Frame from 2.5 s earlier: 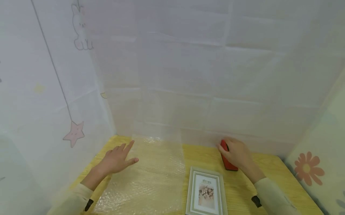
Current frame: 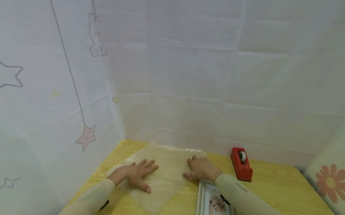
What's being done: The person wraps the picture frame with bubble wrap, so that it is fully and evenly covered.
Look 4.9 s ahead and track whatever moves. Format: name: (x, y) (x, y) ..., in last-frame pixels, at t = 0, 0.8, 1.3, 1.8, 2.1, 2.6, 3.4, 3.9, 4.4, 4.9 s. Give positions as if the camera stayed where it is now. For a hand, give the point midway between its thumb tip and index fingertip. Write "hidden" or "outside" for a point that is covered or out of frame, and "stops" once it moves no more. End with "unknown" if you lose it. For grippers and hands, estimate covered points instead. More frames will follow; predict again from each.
beige picture frame: (216, 204) (216, 204) (216, 204) (216, 204) (216, 204) (218, 204) (218, 204) (219, 202) (216, 188) (205, 172)
right hand: (181, 169) (187, 162) (204, 168) (225, 186) (231, 194) (229, 199) (230, 200) (231, 197) (228, 183) (216, 166)

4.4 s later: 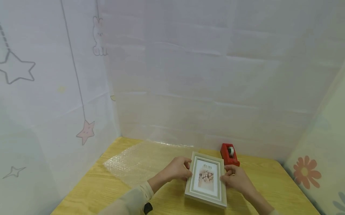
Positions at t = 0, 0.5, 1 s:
beige picture frame: (206, 178) (197, 164) (185, 154)
left hand: (187, 170) (178, 156) (167, 146)
right hand: (217, 173) (207, 158) (196, 149)

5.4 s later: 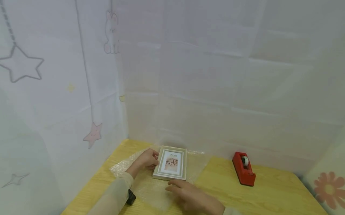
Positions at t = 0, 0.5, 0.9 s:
right hand: (167, 194) (167, 189) (171, 177)

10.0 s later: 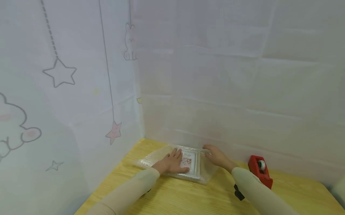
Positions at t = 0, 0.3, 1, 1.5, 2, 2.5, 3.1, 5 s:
right hand: (199, 151) (211, 153) (222, 157) (211, 158) (212, 157) (208, 151) (199, 144) unknown

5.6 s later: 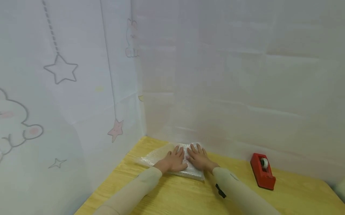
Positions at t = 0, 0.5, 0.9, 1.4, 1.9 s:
left hand: (181, 157) (179, 154) (179, 154) (170, 149) (158, 148)

